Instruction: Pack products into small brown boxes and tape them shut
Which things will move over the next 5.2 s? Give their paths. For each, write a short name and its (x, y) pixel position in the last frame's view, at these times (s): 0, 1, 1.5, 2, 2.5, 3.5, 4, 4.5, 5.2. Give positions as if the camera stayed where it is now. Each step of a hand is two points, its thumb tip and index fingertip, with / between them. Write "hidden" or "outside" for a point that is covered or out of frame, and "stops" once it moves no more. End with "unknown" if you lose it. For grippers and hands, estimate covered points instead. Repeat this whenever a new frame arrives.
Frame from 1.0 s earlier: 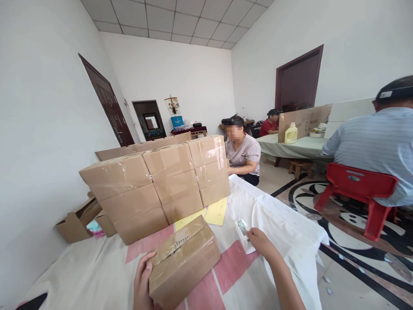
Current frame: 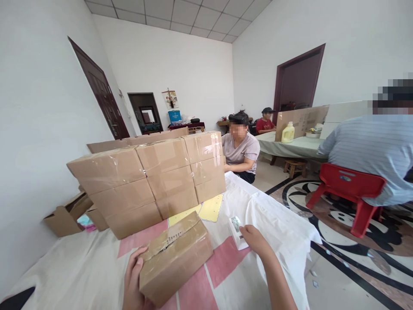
right hand: (239, 226)/(243, 236) (242, 232)/(247, 239) (242, 230)/(246, 240) (244, 233)/(245, 243) (243, 240)/(249, 253) stops

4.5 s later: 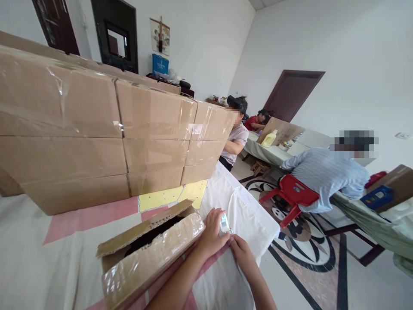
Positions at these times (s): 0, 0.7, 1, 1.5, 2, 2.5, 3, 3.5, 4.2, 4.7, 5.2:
small brown cardboard box with old tape: (152, 253) (152, 253) (152, 253) (152, 253) (152, 253) (152, 253) (157, 245) (157, 242) (155, 243) (157, 240) (156, 239)
strip of clear tape: (231, 234) (232, 235) (232, 233) (227, 239) (238, 227) (193, 242) (158, 228) (159, 227) (148, 235) stops
left hand: (226, 233)/(226, 213) (228, 233)/(226, 212) (228, 232)/(226, 212) (226, 226)/(224, 209) (241, 227)/(248, 221) (192, 249)/(193, 245) (144, 229)/(145, 240) (150, 233)/(147, 244) (129, 253)/(125, 264) (132, 260)/(125, 273) (129, 257)/(119, 269)
right hand: (229, 235)/(230, 246) (229, 235)/(228, 245) (229, 236)/(228, 245) (228, 242)/(226, 248) (233, 239)/(234, 250) (197, 251)/(195, 264) (172, 229)/(164, 214) stops

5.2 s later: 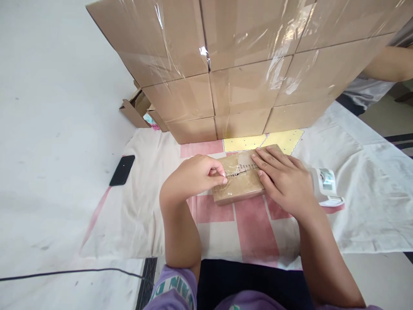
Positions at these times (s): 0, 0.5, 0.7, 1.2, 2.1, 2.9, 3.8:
small brown cardboard box with old tape: (243, 175) (242, 175) (244, 174) (241, 181) (269, 233) (388, 118) hidden
strip of clear tape: (237, 167) (235, 167) (237, 165) (234, 169) (261, 215) hidden hidden
left hand: (225, 179)/(219, 184) (221, 177)/(219, 180) (221, 177)/(219, 178) (222, 176)/(213, 164) (242, 212)/(238, 203) (219, 201)/(221, 212) (136, 127)/(131, 126)
right hand: (262, 171)/(252, 155) (262, 171)/(252, 156) (262, 170)/(253, 155) (267, 173)/(252, 157) (306, 263)/(311, 207) (374, 136)/outside (144, 121)/(145, 124)

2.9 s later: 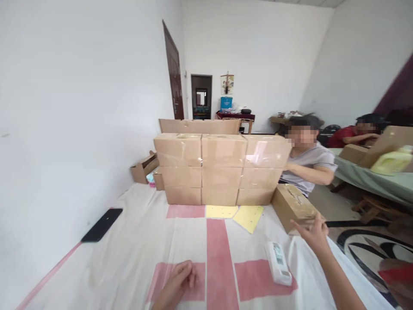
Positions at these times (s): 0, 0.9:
left hand: (192, 265)/(192, 282) (136, 184)/(131, 182)
right hand: (292, 218)/(320, 212) (145, 181)/(144, 182)

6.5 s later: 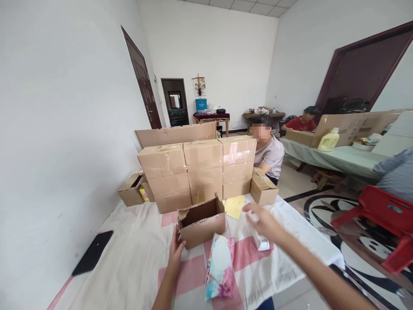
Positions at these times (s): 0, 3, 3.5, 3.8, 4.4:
small brown cardboard box with printed flaps: (201, 224) (215, 231) stops
pink and teal soft packet: (220, 267) (203, 209) (204, 226) (200, 231) (202, 232)
left hand: (185, 239)/(177, 225) (193, 212)/(193, 210) (185, 221)/(187, 212) stops
right hand: (245, 219)/(236, 215) (209, 216)/(211, 202) (216, 235)/(209, 220) (215, 233)/(206, 229) (216, 237)/(214, 237)

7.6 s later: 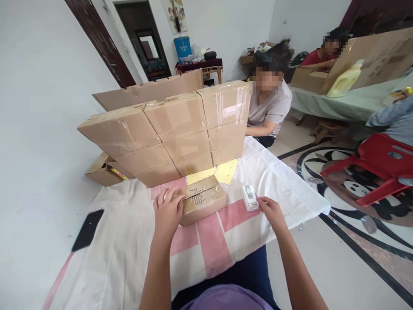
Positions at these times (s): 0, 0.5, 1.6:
left hand: (184, 200)/(186, 197) (258, 217)/(251, 197) (257, 211)/(249, 189)
right hand: (258, 199)/(257, 201) (253, 200)/(260, 204) (256, 205)/(262, 209)

